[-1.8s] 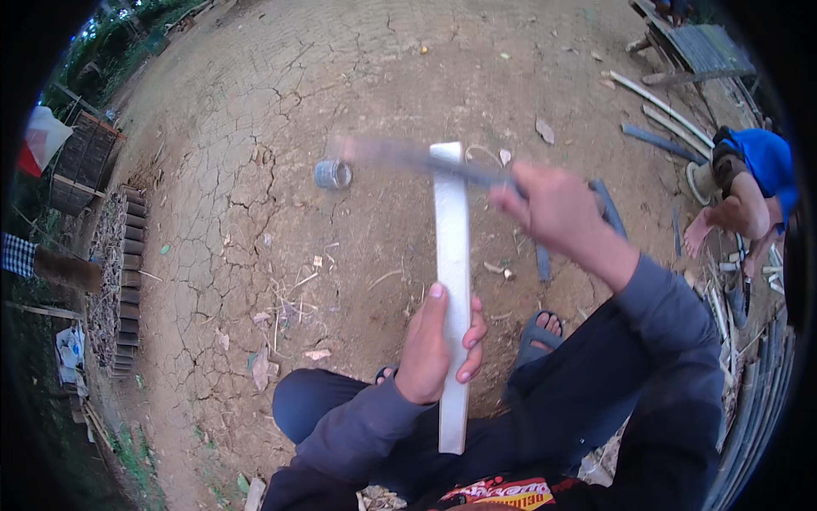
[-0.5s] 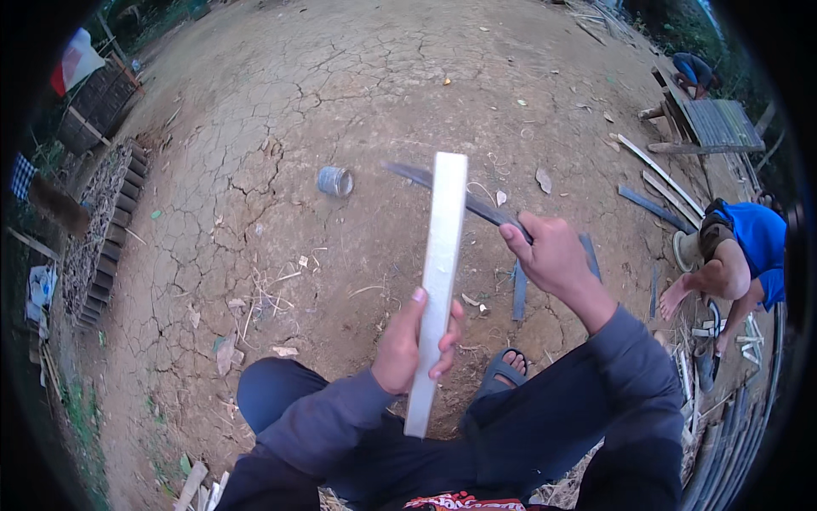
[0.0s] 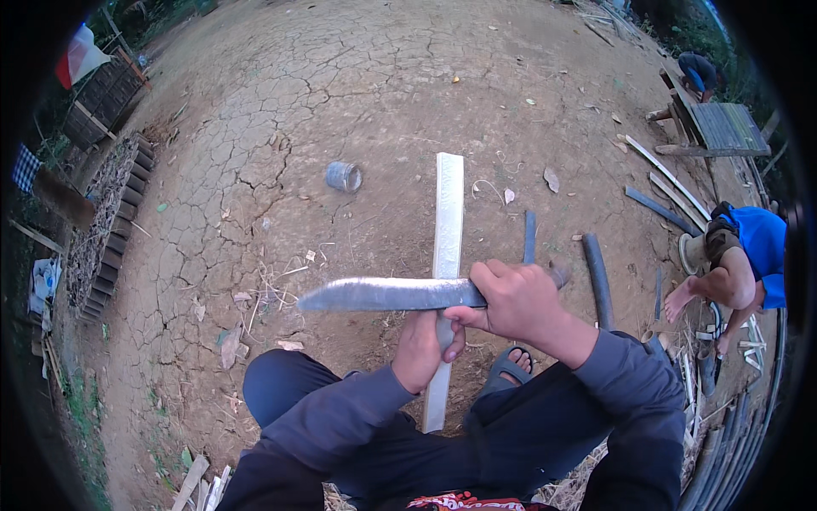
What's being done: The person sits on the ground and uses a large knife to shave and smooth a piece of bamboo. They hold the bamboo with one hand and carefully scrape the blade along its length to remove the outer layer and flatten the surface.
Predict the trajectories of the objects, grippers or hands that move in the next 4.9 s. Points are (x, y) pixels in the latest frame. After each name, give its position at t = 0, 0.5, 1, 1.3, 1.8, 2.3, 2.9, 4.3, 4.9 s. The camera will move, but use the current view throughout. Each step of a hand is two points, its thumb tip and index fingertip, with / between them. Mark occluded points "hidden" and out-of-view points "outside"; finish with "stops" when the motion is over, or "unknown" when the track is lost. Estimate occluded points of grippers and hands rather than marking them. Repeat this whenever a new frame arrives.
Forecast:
flat bamboo strip: (446, 275) (449, 298) (446, 313) (440, 289) (449, 296) (463, 284) (438, 259) (451, 227) (446, 220)
large knife with wooden handle: (431, 294) (460, 240) (475, 219) (494, 161) (510, 205) (529, 203) (496, 232) (419, 308) (433, 295)
left hand: (430, 293)/(454, 325) (439, 287)/(468, 307) (436, 300)/(464, 319) (430, 278)/(460, 289) (433, 273)/(475, 286) (436, 272)/(487, 303) (450, 276)/(443, 256) (426, 271)/(451, 294) (426, 280)/(448, 300)
right hand: (446, 317)/(492, 291) (467, 262)/(510, 251) (482, 231)/(513, 231) (516, 190)/(530, 227) (469, 220)/(470, 231) (491, 205)/(490, 221) (459, 244)/(461, 256) (436, 334)/(476, 304) (441, 318)/(485, 291)

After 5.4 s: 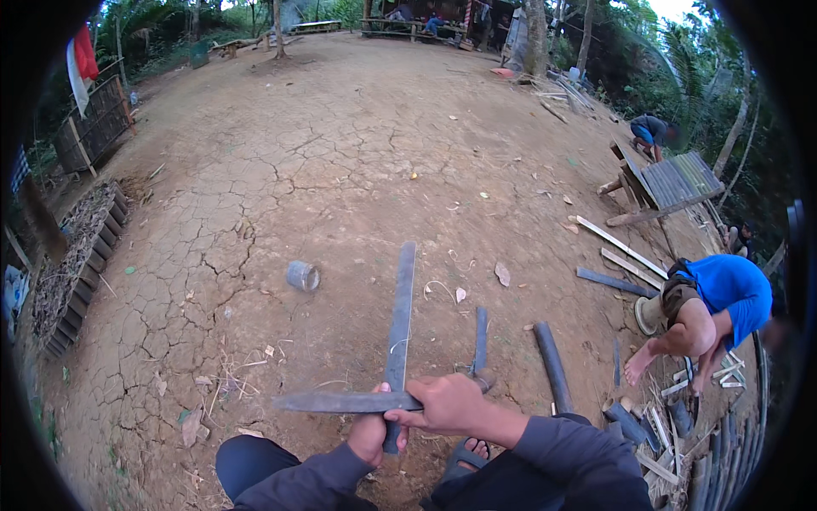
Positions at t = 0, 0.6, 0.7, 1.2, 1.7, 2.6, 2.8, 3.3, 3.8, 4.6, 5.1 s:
flat bamboo strip: (398, 347) (399, 360) (391, 352) (388, 342) (401, 360) (387, 349) (386, 344) (402, 358) (400, 354) (419, 363) (378, 331)
large knife with wooden handle: (383, 402) (394, 379) (377, 409) (396, 362) (427, 318) (379, 366) (367, 393) (416, 322) (425, 312) (491, 252) (469, 297)
left hand: (383, 384)/(402, 400) (383, 394)/(399, 409) (377, 390)/(393, 407) (372, 382)/(387, 397) (381, 397)/(395, 414) (373, 389)/(384, 407) (380, 398)/(385, 421) (399, 413)/(398, 418) (399, 413)/(393, 418) (412, 436)/(405, 433) (376, 392)/(379, 402)
right hand: (389, 417)/(426, 404) (392, 400)/(426, 394) (381, 427)/(414, 413) (398, 375)/(434, 382) (423, 336)/(451, 349) (389, 382)/(426, 382) (375, 414)/(415, 402) (420, 346)/(452, 351) (427, 337)/(455, 348) (491, 271)/(498, 304) (454, 303)/(449, 335)

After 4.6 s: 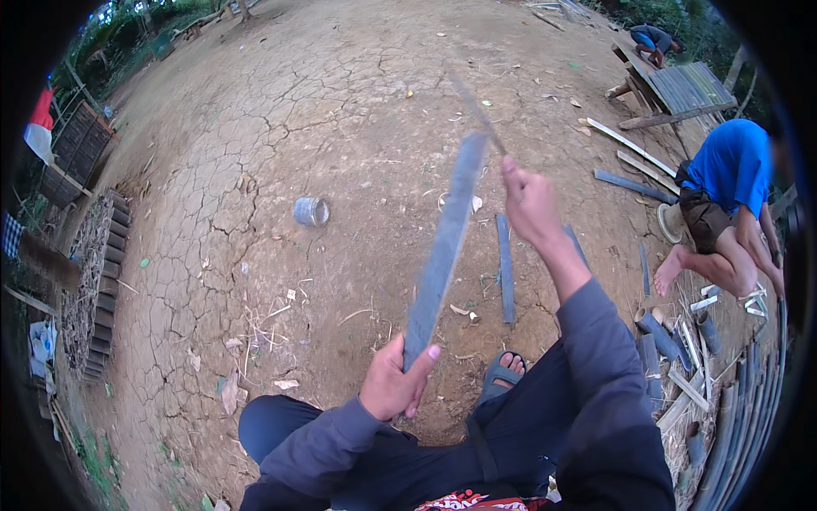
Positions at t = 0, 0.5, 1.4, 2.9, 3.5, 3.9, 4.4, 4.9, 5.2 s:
flat bamboo strip: (438, 272) (387, 242) (298, 240) (412, 258) (423, 262) (441, 271) (389, 269) (421, 285) (413, 286)
large knife with wooden handle: (498, 144) (481, 192) (424, 270) (397, 280) (441, 191) (494, 145) (393, 299) (420, 235) (412, 259)
left hand: (439, 355)/(433, 352) (394, 310)/(400, 321) (365, 279)/(371, 276) (414, 323)/(415, 339) (419, 327)/(416, 337) (425, 329)/(433, 348) (372, 298)/(406, 324) (404, 317)/(424, 348) (398, 317)/(416, 345)
right hand: (501, 163)/(515, 201) (465, 200)/(466, 237) (407, 307)/(412, 304) (403, 296)/(446, 283) (445, 219)/(479, 227) (498, 152)/(512, 189) (407, 320)/(444, 295) (418, 277)/(459, 266) (418, 283)/(460, 268)

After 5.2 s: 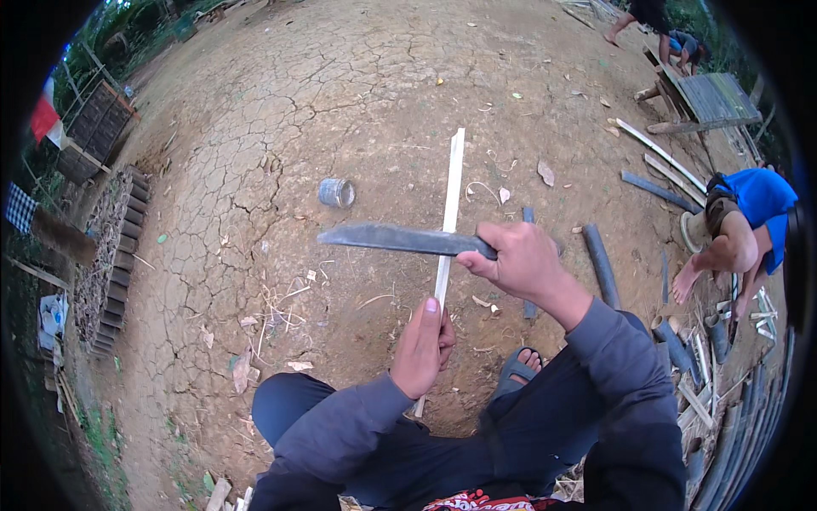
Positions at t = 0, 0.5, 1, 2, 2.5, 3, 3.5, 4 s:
flat bamboo strip: (443, 272) (450, 271) (441, 278) (437, 285) (356, 256) (416, 246) (454, 294) (434, 283)
large knife with wooden handle: (444, 244) (504, 154) (440, 229) (447, 222) (439, 283) (498, 213) (545, 172) (422, 313)
left hand: (425, 303)/(441, 333) (420, 300)/(448, 339) (444, 316)/(449, 341) (437, 312)/(443, 338) (345, 244)/(382, 243) (374, 258)/(345, 213) (467, 314)/(469, 296) (412, 283)/(444, 324)
right hand: (449, 269)/(491, 257) (516, 175)/(523, 217) (445, 266)/(484, 258) (451, 241)/(486, 241) (419, 314)/(440, 324) (489, 264)/(496, 264) (529, 186)/(546, 209) (425, 332)/(469, 303)

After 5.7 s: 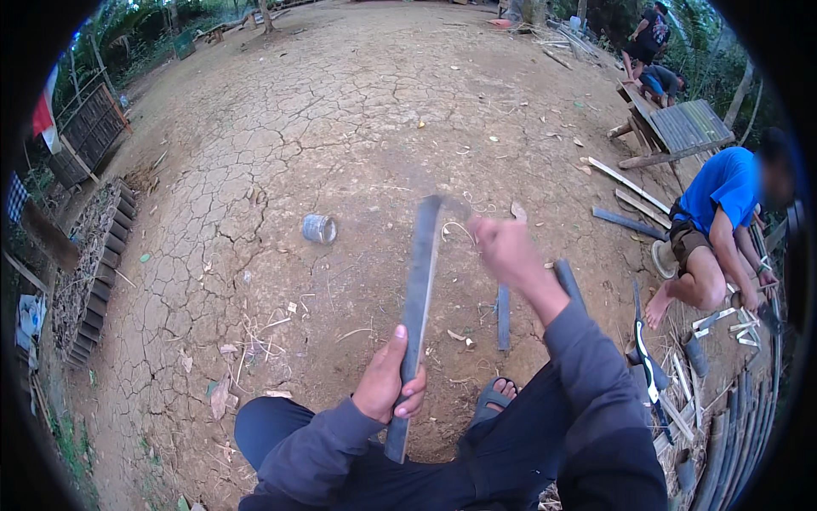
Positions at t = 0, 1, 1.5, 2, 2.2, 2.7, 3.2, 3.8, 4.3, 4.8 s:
flat bamboo strip: (414, 327) (420, 335) (390, 356) (343, 350) (350, 340) (367, 389) (360, 381) (310, 343) (333, 354) (337, 357)
large knife with wooden handle: (462, 213) (453, 269) (433, 300) (358, 391) (388, 389) (452, 278) (403, 290) (402, 263) (482, 179) (423, 250)
left hand: (408, 334)/(431, 368) (437, 350)/(419, 353) (385, 377)/(403, 386) (332, 373)/(369, 389) (330, 365)/(363, 382) (352, 442)/(381, 444) (361, 444)/(385, 443) (323, 396)/(326, 424) (348, 397)/(374, 403) (306, 385)/(330, 341)
right hand: (466, 230)/(488, 250) (434, 285)/(439, 295) (421, 309)/(428, 331) (370, 411)/(403, 387) (377, 419)/(418, 385) (435, 321)/(455, 317) (392, 341)/(420, 333) (389, 331)/(420, 294) (479, 185)/(485, 229) (393, 296)/(410, 313)

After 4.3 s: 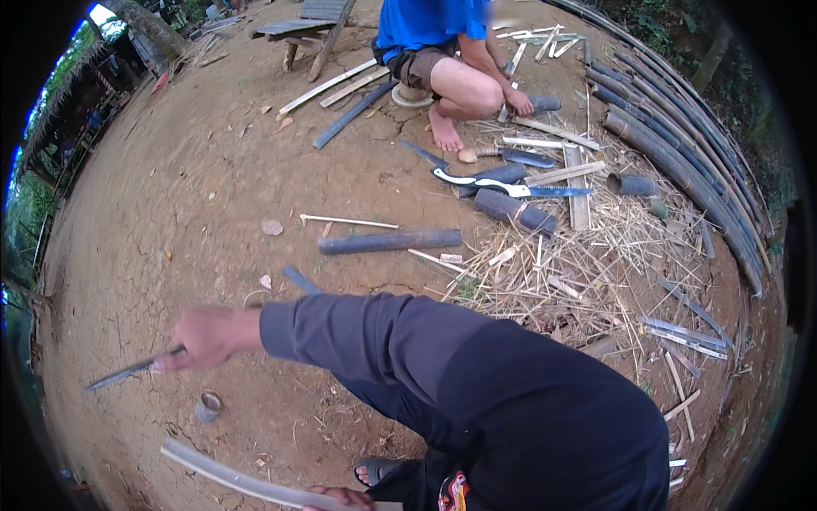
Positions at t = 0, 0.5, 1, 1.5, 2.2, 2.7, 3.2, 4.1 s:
flat bamboo strip: (268, 492) (264, 498) (259, 504) (260, 462) (254, 444) (236, 398) (65, 232) (101, 48)
large knife with wooden handle: (166, 356) (200, 429) (230, 462) (201, 397) (268, 482) (226, 422) (23, 281) (95, 59)
left hand: (305, 499)/(321, 484) outside/(244, 504) outside (303, 499)/(325, 494) (281, 477)/(314, 475) (254, 436)/(281, 442) (51, 282)/(45, 279) (91, 56)/(94, 57)
right hand: (165, 372)/(210, 358) (219, 468)/(241, 455) (265, 479)/(253, 475) (220, 419)/(195, 416) (283, 486)/(235, 470) (240, 430)/(208, 405) unknown

